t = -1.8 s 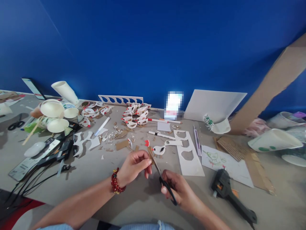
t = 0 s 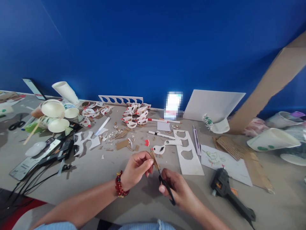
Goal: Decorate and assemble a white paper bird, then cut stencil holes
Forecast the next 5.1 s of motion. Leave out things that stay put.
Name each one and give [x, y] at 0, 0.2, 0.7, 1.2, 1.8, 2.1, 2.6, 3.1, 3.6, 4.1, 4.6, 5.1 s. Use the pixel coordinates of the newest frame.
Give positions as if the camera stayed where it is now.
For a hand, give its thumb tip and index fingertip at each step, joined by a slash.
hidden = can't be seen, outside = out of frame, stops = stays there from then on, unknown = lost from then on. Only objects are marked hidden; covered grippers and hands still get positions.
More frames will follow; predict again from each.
black-handled scissors: [162, 178] [162, 178] [163, 178] [163, 179] [163, 179] [163, 178] [163, 177] [163, 178] [163, 178] [168, 172] [173, 170] [173, 170]
thin brown cardboard strip: [154, 158] [155, 159] [155, 162] [156, 165] [159, 167] [159, 168] [160, 169] [159, 169] [161, 170] [158, 168] [160, 170] [162, 173]
left hand: [154, 159]/[150, 167] [154, 159]/[151, 167] [152, 155]/[148, 163] [153, 158]/[149, 166] [156, 160]/[152, 168] [156, 161]/[151, 169] [156, 161]/[152, 169] [156, 162]/[151, 169] [156, 163]/[152, 170] [154, 161]/[150, 169] [157, 162]/[154, 170] [159, 166]/[159, 167]
right hand: [160, 187]/[168, 186] [160, 185]/[169, 186] [159, 186]/[170, 186] [161, 187]/[171, 186] [160, 185]/[168, 185] [159, 184]/[165, 185] [158, 183]/[165, 186] [157, 182]/[166, 186] [157, 183]/[162, 185] [163, 179]/[163, 178] [165, 177]/[169, 174] [164, 179]/[169, 174]

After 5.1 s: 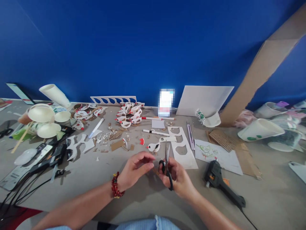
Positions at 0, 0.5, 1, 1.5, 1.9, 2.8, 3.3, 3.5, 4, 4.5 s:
black-handled scissors: [166, 167] [168, 166] [157, 174] stops
thin brown cardboard strip: [156, 170] [157, 173] [149, 164] [148, 164] [149, 164] [149, 167] [150, 170] [150, 171] [149, 158] [146, 156]
left hand: [153, 164]/[154, 165] [158, 174]/[155, 178] [148, 159]/[146, 164] [148, 159]/[144, 165] [148, 159]/[145, 166] [149, 161]/[146, 168] [150, 163]/[146, 169] [150, 163]/[147, 169] [148, 157]/[146, 162] [145, 154]/[144, 159]
right hand: [158, 176]/[164, 171] [159, 169]/[164, 167] [155, 183]/[161, 180] [153, 184]/[159, 182] [152, 182]/[159, 183] [152, 182]/[162, 183] [152, 183]/[163, 182] [151, 182]/[164, 182] [156, 181]/[156, 180] [153, 182]/[159, 182]

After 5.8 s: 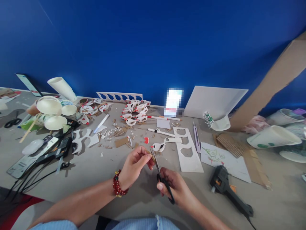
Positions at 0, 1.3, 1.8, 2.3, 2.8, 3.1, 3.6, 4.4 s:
black-handled scissors: [161, 177] [162, 177] [162, 178] [162, 178] [162, 178] [162, 178] [163, 179] [170, 170]
thin brown cardboard strip: [153, 157] [154, 158] [154, 160] [155, 163] [156, 163] stops
left hand: [151, 154]/[148, 158] [154, 157]/[150, 163] [154, 158]/[151, 162] [155, 160]/[152, 165] [155, 161]/[152, 165] [155, 162]/[152, 166] [157, 163]/[153, 168] [155, 160]/[154, 166]
right hand: [159, 185]/[165, 185] [157, 188]/[166, 185] [158, 187]/[167, 186] [159, 188]/[167, 185] [158, 187]/[167, 185] [158, 188]/[168, 186] [158, 189]/[168, 185] [165, 176]/[168, 176]

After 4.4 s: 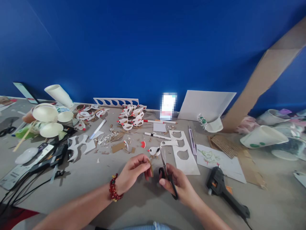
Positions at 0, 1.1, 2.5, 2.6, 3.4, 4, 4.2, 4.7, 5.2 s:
black-handled scissors: [166, 174] [168, 193] stops
black hot glue gun: [221, 188] [221, 188] [221, 188] [221, 188] [221, 188] [221, 188] [221, 188] [220, 188] [250, 185]
white paper bird: [155, 151] [155, 151] [151, 151] [150, 151] [155, 150] [156, 153] [157, 149] [164, 147] [162, 144]
left hand: [151, 163]/[149, 170] [150, 170]/[151, 173] [147, 162]/[148, 157] [147, 160]/[148, 158] [145, 165]/[147, 165] [156, 155]/[155, 156] [157, 149]/[153, 153] [160, 143]/[161, 149] [159, 143]/[158, 144]
right hand: [160, 180]/[164, 180] [179, 196]/[178, 186] [156, 159]/[155, 156] [155, 159]/[154, 156] [158, 160]/[152, 146] [164, 168]/[152, 149] [193, 174]/[187, 152] [231, 202]/[226, 187] [259, 194]/[245, 187]

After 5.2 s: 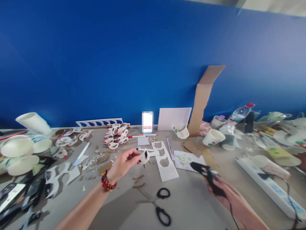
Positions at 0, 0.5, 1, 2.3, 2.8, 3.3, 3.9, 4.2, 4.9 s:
black hot glue gun: [207, 174] [169, 168] [159, 171] [157, 172] [156, 171] [162, 167] stops
white paper bird: [144, 157] [138, 152] [135, 149] stops
left hand: [140, 156]/[140, 157] [134, 151]/[132, 155] [132, 149]/[130, 153] stops
right hand: [212, 179]/[206, 177] [162, 174]/[162, 175] [151, 177]/[153, 170] [150, 174]/[153, 176] [150, 174]/[153, 175] [155, 171]/[157, 170] [153, 170]/[155, 169] [153, 171]/[156, 171] [154, 170]/[156, 171]

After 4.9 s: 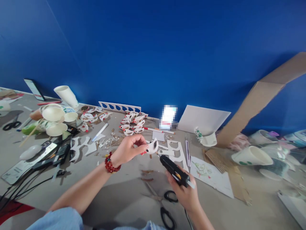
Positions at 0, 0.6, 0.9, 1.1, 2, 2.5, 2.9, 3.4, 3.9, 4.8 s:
black hot glue gun: [175, 171] [175, 171] [176, 176] [190, 188] [217, 197] [214, 196] stops
white paper bird: [153, 147] [153, 147] [152, 145] [149, 141] [144, 153] [142, 152] [144, 153] [146, 156] stops
thin brown cardboard strip: [147, 171] [147, 171] [147, 171] [147, 171] [147, 171] [147, 171] [150, 175] [150, 164] stops
left hand: [148, 146]/[145, 148] [148, 145]/[144, 148] [147, 144]/[144, 147] [145, 141]/[142, 144] [141, 150]/[138, 153] [139, 151]/[136, 154] [140, 152]/[138, 154] [143, 155]/[140, 158] stops
right hand: [169, 173]/[170, 175] [168, 172]/[170, 172] [168, 179]/[170, 177] [177, 187]/[175, 185] [219, 201]/[222, 192] [154, 172]/[153, 174] [159, 171]/[157, 173] [155, 164]/[157, 164] stops

